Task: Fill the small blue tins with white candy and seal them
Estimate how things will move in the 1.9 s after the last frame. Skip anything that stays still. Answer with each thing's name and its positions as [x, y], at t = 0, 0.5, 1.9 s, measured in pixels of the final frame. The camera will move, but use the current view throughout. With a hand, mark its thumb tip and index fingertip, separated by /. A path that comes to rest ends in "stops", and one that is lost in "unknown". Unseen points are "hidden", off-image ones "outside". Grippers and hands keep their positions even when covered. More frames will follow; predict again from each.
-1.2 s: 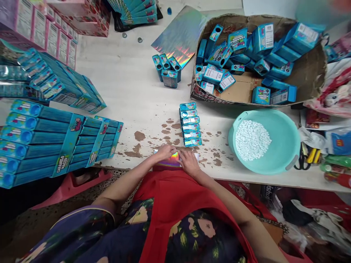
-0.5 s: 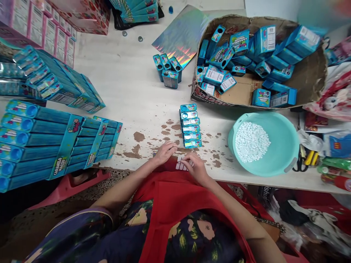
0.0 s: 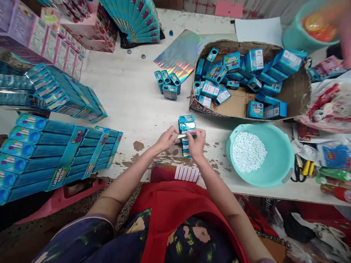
small holographic seal sticker: [182, 136] [187, 126] hidden
left hand: [178, 136]/[179, 135] [177, 128]/[177, 125] [168, 163]/[168, 167]
right hand: [188, 133]/[189, 134] [189, 123]/[195, 122] [174, 174]/[171, 164]

